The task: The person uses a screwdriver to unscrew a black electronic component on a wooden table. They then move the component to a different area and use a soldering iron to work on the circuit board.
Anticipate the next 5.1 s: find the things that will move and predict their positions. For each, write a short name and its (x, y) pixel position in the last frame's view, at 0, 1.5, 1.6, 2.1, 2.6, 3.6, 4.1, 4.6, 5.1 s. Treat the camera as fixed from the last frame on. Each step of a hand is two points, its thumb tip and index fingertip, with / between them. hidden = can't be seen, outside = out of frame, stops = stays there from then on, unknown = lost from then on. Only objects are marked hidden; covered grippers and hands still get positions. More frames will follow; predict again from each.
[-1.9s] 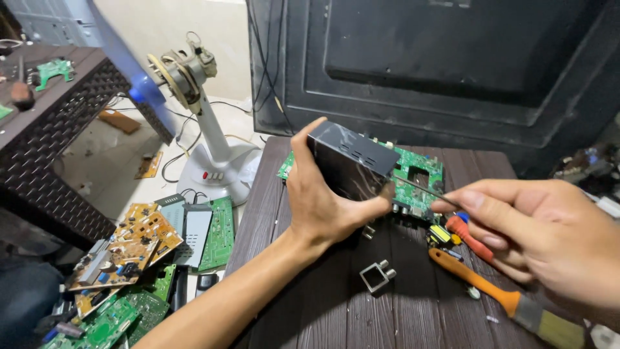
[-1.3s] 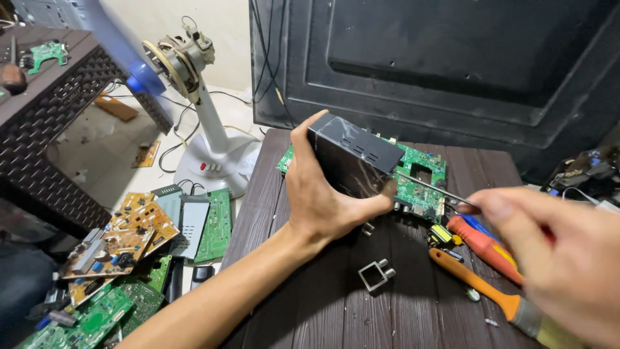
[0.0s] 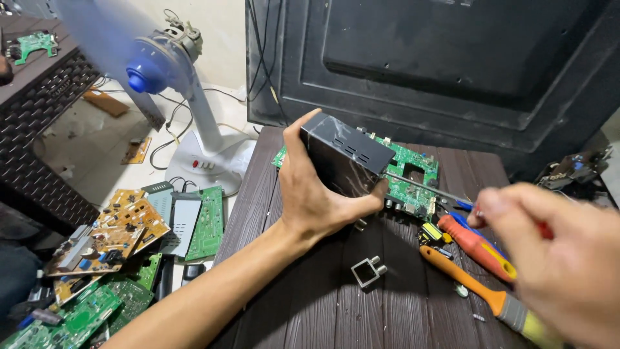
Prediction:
black set-top box with silver port panel: (346, 155) (348, 151) (348, 151) (354, 155) (356, 157) (364, 166) (365, 165) (373, 159) (395, 272)
screwdriver with dark red handle: (471, 205) (454, 206) (453, 208) (469, 213) (457, 211) (466, 229) (467, 224) (510, 256) outside
left hand: (381, 185)/(317, 114) (384, 181)/(319, 111) (384, 181)/(319, 112) (388, 188)/(325, 114) (392, 195)/(328, 118) (402, 202)/(337, 121) (400, 202)/(337, 122) (414, 203)/(352, 110) (345, 202)/(354, 184)
right hand: (489, 195)/(481, 227) (432, 230)/(435, 182) (426, 227)/(426, 180) (453, 212)/(428, 190) (447, 207)/(414, 199) (467, 229)/(442, 203) (455, 242)/(435, 205) (512, 259)/(486, 228) outside/(481, 310)

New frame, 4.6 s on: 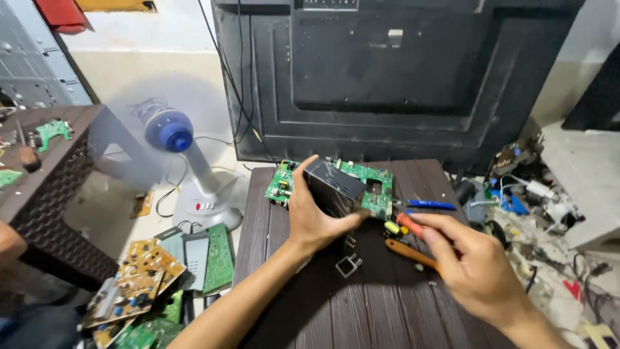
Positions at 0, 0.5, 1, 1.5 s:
black set-top box with silver port panel: (333, 188) (356, 257) (382, 273) (415, 310)
screwdriver with dark red handle: (426, 236) (449, 312) (485, 321) (511, 341)
left hand: (363, 212)/(314, 159) (316, 219)/(323, 206) (333, 250)/(325, 246) (381, 308)/(365, 275)
right hand: (426, 237)/(412, 220) (401, 320)/(412, 272) (434, 318)/(442, 283) (470, 345)/(459, 302)

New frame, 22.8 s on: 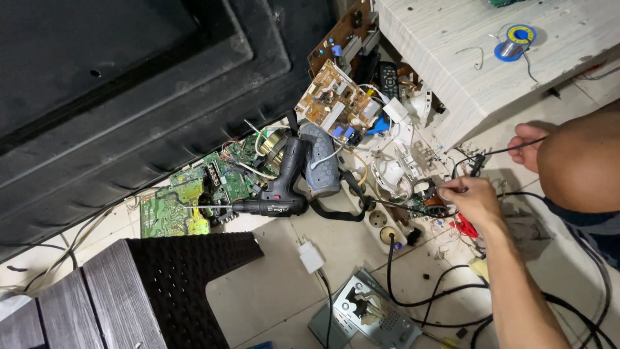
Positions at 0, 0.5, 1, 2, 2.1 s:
right hand: (442, 196)/(444, 189) (458, 188)/(457, 181) outside outside outside

